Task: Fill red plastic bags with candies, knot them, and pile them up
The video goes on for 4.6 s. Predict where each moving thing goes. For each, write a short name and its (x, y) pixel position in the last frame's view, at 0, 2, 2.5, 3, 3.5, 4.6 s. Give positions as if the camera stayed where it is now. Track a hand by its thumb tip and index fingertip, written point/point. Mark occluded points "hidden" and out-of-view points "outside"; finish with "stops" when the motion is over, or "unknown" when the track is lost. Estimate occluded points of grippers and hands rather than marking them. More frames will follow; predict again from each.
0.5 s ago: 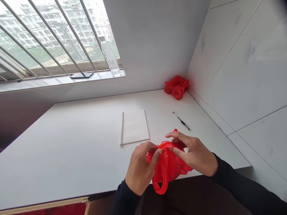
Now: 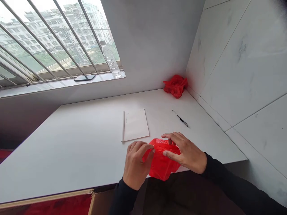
red plastic bag of candies: (161, 159) (157, 162) (155, 155) (146, 155) (150, 157) (153, 158)
right hand: (166, 151)/(163, 139) (169, 153)/(165, 147) (173, 142)/(174, 147) unknown

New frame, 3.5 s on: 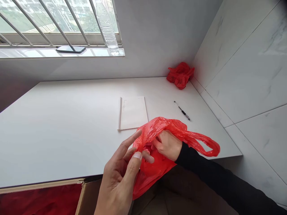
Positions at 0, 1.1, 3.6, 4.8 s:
red plastic bag of candies: (157, 152) (161, 153) (156, 187) (149, 165)
left hand: (143, 150)/(137, 133) (136, 151)/(132, 134) (167, 155)/(167, 179) (131, 150)/(146, 140)
right hand: (151, 138)/(152, 146) (167, 138)/(173, 146) (161, 168)/(135, 148) (148, 138)/(138, 135)

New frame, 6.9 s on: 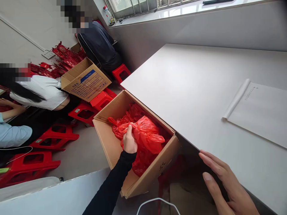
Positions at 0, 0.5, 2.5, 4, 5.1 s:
left hand: (131, 124)/(134, 124) (153, 142)/(154, 132) unknown

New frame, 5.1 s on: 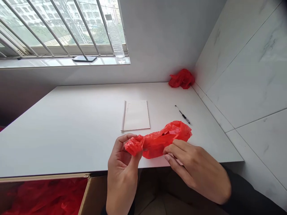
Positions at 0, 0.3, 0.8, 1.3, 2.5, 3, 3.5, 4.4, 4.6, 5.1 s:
red plastic bag of candies: (161, 140) (163, 144) (168, 139) (165, 140) (159, 147) (159, 146) (161, 148) (162, 146) (162, 145) (165, 144)
left hand: (142, 144)/(137, 139) (136, 139)/(139, 136) (150, 147)/(148, 142) (153, 149)/(146, 151) (139, 155)/(146, 165) (139, 155)/(147, 162) (142, 155)/(150, 168) (148, 154)/(153, 166) (148, 153)/(153, 165) (147, 153)/(152, 159)
right hand: (170, 153)/(169, 158) (173, 152)/(170, 158) (163, 146)/(163, 147) (160, 141)/(161, 144) (161, 138)/(159, 138) unknown

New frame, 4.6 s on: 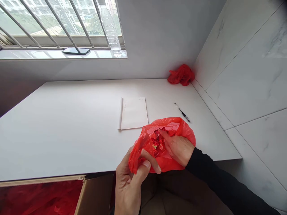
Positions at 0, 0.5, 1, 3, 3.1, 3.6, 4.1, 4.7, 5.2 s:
red plastic bag of candies: (161, 145) (164, 144) (162, 141) (166, 170) (162, 166) (98, 143) (75, 143) stops
black and clear pen: (182, 112) (182, 112) (182, 112) (182, 112) (182, 112) (177, 112) (171, 116) (159, 113) (173, 95)
white notepad: (134, 113) (134, 113) (134, 113) (134, 113) (134, 113) (134, 113) (130, 114) (146, 113) (146, 109)
black pen cap: hidden hidden hidden hidden hidden hidden hidden (148, 120) (129, 105)
left hand: (147, 158)/(153, 170) (147, 157)/(152, 164) (142, 163)/(124, 136) (191, 207)/(187, 212) (168, 184)/(176, 195) (39, 121)/(60, 118) (119, 128)/(117, 117) (141, 129)/(141, 118) (129, 107)/(132, 112)
right hand: (167, 143)/(161, 133) (178, 143)/(172, 140) (185, 144)/(177, 132) (168, 159)/(152, 162) (163, 157)/(147, 157) (173, 112)/(174, 111) (169, 112)/(170, 112) (155, 112)/(154, 117) (167, 95)/(163, 99)

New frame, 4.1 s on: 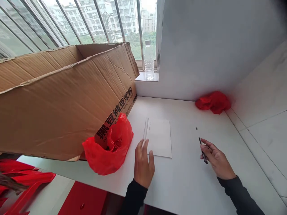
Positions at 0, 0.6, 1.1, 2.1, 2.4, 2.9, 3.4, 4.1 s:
black and clear pen: (203, 151) (191, 148) (210, 131) (180, 136) stops
white notepad: (158, 137) (174, 139) (176, 137) (171, 137) stops
black pen cap: hidden (177, 150) (159, 129) (156, 127) stops
left hand: (149, 154)/(149, 143) (168, 157)/(169, 146) (159, 132)/(161, 136) (160, 130)/(159, 125) stops
right hand: (202, 147)/(200, 143) (186, 145)/(183, 148) (203, 129)/(196, 130) (170, 137)/(167, 136) stops

